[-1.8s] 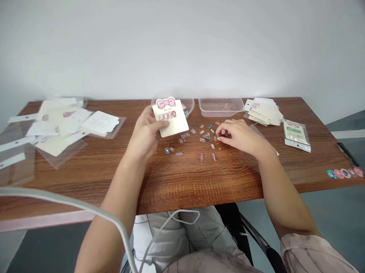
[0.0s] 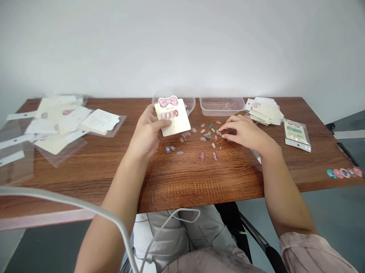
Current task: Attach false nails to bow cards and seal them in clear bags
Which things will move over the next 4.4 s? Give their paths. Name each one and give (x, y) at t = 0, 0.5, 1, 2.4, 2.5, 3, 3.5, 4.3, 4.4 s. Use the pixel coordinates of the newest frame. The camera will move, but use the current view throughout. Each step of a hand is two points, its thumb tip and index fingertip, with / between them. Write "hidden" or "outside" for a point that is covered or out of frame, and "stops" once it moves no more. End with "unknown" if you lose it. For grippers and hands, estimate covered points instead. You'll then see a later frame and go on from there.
cream card with pink bow: (172, 116) (173, 116) (174, 117) (197, 134) stops
small pale false nail: (218, 133) (219, 132) (217, 132) (204, 134) stops
left hand: (174, 123)/(167, 108) (174, 123)/(167, 108) (176, 124)/(169, 109) (196, 142)/(195, 123) (196, 142)/(195, 123) (197, 141)/(195, 123) (197, 141)/(195, 123) (198, 139)/(195, 120) (198, 138)/(195, 119)
right hand: (223, 134)/(219, 134) (221, 134)/(220, 134) (220, 132)/(219, 135) (207, 134)/(206, 135) stops

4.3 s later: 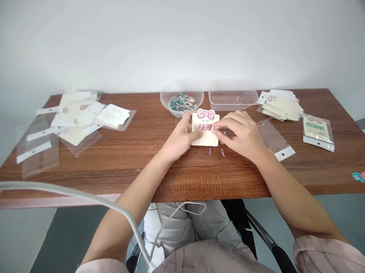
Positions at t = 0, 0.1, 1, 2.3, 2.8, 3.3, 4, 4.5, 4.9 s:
cream card with pink bow: (205, 127) (206, 127) (206, 126) (189, 114) (190, 115) (188, 111) (195, 114) (209, 126) (208, 125)
small pale false nail: (213, 127) (214, 127) (215, 126) (198, 111) (198, 112) (195, 107) (202, 111) hidden hidden
translucent glitter false nail: hidden hidden hidden (210, 136) (210, 136) (210, 136) (220, 126) (205, 132) (202, 134)
left hand: (206, 134)/(203, 114) (207, 134)/(203, 114) (207, 132)/(202, 114) (191, 120)/(183, 102) (193, 120)/(186, 105) (189, 114)/(187, 107) (189, 117)/(194, 109) (205, 125)/(210, 121) (205, 124)/(210, 120)
right hand: (215, 130)/(213, 130) (215, 129)/(214, 130) (219, 128)/(218, 123) (214, 134)/(208, 136) (211, 139)/(210, 136) (211, 138)/(209, 137) (220, 128)/(218, 127) (209, 133)/(206, 133) (206, 135)/(204, 136)

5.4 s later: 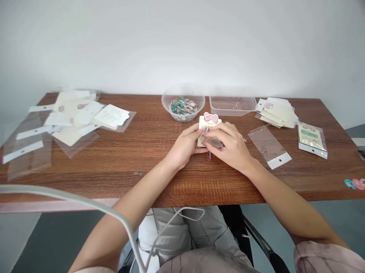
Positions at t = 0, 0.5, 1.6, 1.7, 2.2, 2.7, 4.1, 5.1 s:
cream card with pink bow: (210, 130) (210, 130) (212, 127) (209, 123) (200, 118) (194, 118) stops
small pale false nail: hidden hidden hidden (218, 122) (209, 115) (203, 114) stops
translucent pale pink false nail: hidden hidden hidden hidden hidden (209, 131) (204, 142) (206, 141)
left hand: (206, 129)/(212, 125) (207, 127)/(214, 126) (212, 137)/(212, 124) (210, 134)/(210, 121) (201, 128)/(200, 115) (196, 126)/(194, 113) (193, 123)/(190, 112) (193, 124)/(191, 112)
right hand: (206, 140)/(204, 140) (206, 139)/(204, 140) (211, 138)/(209, 131) (218, 133)/(217, 127) (218, 131)/(215, 132) (210, 131)/(209, 131) (206, 143)/(203, 142) (207, 143)/(206, 141)

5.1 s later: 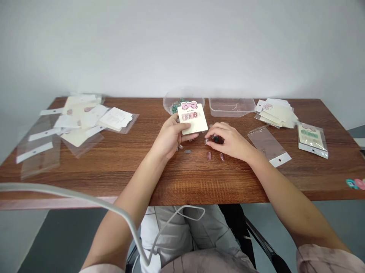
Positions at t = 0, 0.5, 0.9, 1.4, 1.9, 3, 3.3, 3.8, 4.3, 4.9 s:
cream card with pink bow: (192, 118) (193, 119) (193, 119) (194, 119) (194, 118) (207, 124) stops
small pale false nail: (200, 114) (201, 115) (200, 115) (201, 116) (202, 114) (216, 124) stops
translucent pale pink false nail: (206, 141) (198, 148) (198, 150) (195, 150) (197, 151) (206, 133) stops
left hand: (193, 125)/(191, 114) (194, 126)/(192, 114) (195, 126)/(192, 115) (194, 125)/(192, 115) (193, 128)/(192, 113) (213, 142)/(206, 122) (214, 143)/(208, 123) stops
right hand: (207, 143)/(206, 142) (197, 150)/(199, 148) (200, 150)/(202, 151) (199, 151)/(193, 150) (198, 152)/(197, 152) (211, 139)/(207, 135) stops

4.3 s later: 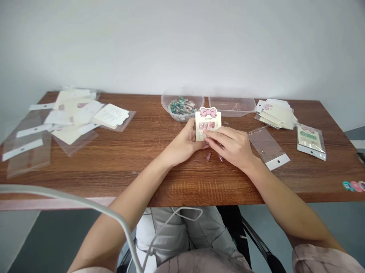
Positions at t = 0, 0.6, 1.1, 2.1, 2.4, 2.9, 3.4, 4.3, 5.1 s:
cream card with pink bow: (208, 124) (209, 125) (209, 124) (203, 118) (195, 113) (197, 113) (197, 114) (205, 123) (206, 124)
small pale false nail: (217, 124) (217, 124) (218, 124) (212, 116) (204, 109) (205, 110) (205, 112) (215, 122) (215, 123)
translucent glitter false nail: (200, 135) (200, 135) (201, 134) (195, 129) (188, 124) (189, 124) (189, 125) (198, 132) (198, 133)
translucent pale pink false nail: (205, 135) (205, 135) (205, 134) (199, 129) (192, 123) (193, 124) (194, 124) (202, 132) (202, 133)
translucent shiny false nail: hidden hidden hidden (205, 142) (205, 142) (205, 141) (208, 138) (208, 133) (207, 133)
left hand: (214, 144)/(210, 122) (213, 144)/(210, 123) (212, 144)/(211, 123) (206, 138)/(203, 115) (200, 132)/(194, 109) (199, 132)/(195, 108) (200, 133)/(196, 110) (207, 141)/(206, 120) (209, 142)/(207, 121)
right hand: (209, 138)/(204, 134) (209, 138)/(204, 134) (210, 138)/(203, 134) (219, 133)/(214, 129) (214, 133)/(212, 134) (206, 143)/(203, 141) (210, 138)/(208, 138) (211, 135)/(207, 135) (210, 135)/(206, 135)

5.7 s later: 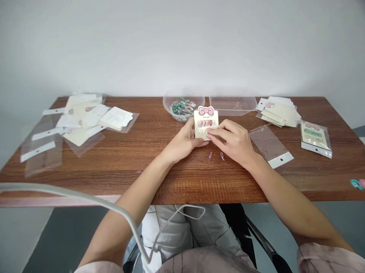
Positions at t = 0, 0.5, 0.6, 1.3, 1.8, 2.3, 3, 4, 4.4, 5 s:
cream card with pink bow: (206, 124) (207, 124) (207, 124) (206, 124) (200, 118) (201, 119) (201, 119) (199, 117) (198, 118) (204, 122)
small pale false nail: (215, 122) (215, 123) (215, 123) (212, 119) (209, 116) (210, 117) (209, 118) (208, 116) (207, 116) (213, 122)
translucent glitter false nail: (199, 133) (199, 133) (199, 133) (198, 133) (194, 128) (195, 129) (193, 128) (192, 126) (191, 126) (197, 130)
translucent pale pink false nail: (203, 133) (203, 133) (203, 133) (203, 132) (198, 127) (199, 129) (197, 128) (196, 126) (195, 126) (201, 131)
translucent shiny false nail: (208, 133) (207, 133) (207, 133) (208, 132) (203, 127) (204, 128) (202, 128) (200, 126) (199, 125) (205, 132)
pale beige false nail: hidden hidden hidden (221, 146) (221, 146) (220, 145) (211, 145) (210, 144) (211, 141) (214, 134)
left hand: (210, 142)/(208, 122) (209, 142)/(206, 122) (209, 143)/(206, 122) (207, 141)/(206, 119) (202, 135)/(199, 115) (204, 136)/(200, 116) (202, 134)/(197, 116) (200, 133)/(195, 114) (200, 133)/(195, 115) (205, 138)/(201, 119)
right hand: (210, 134)/(208, 135) (211, 135)/(208, 134) (211, 135)/(208, 134) (216, 131)/(212, 126) (223, 139)/(225, 140) (222, 146)/(223, 146) (212, 147)/(211, 145) (212, 146)/(213, 147) (212, 144)/(212, 145) (215, 136)/(212, 135)

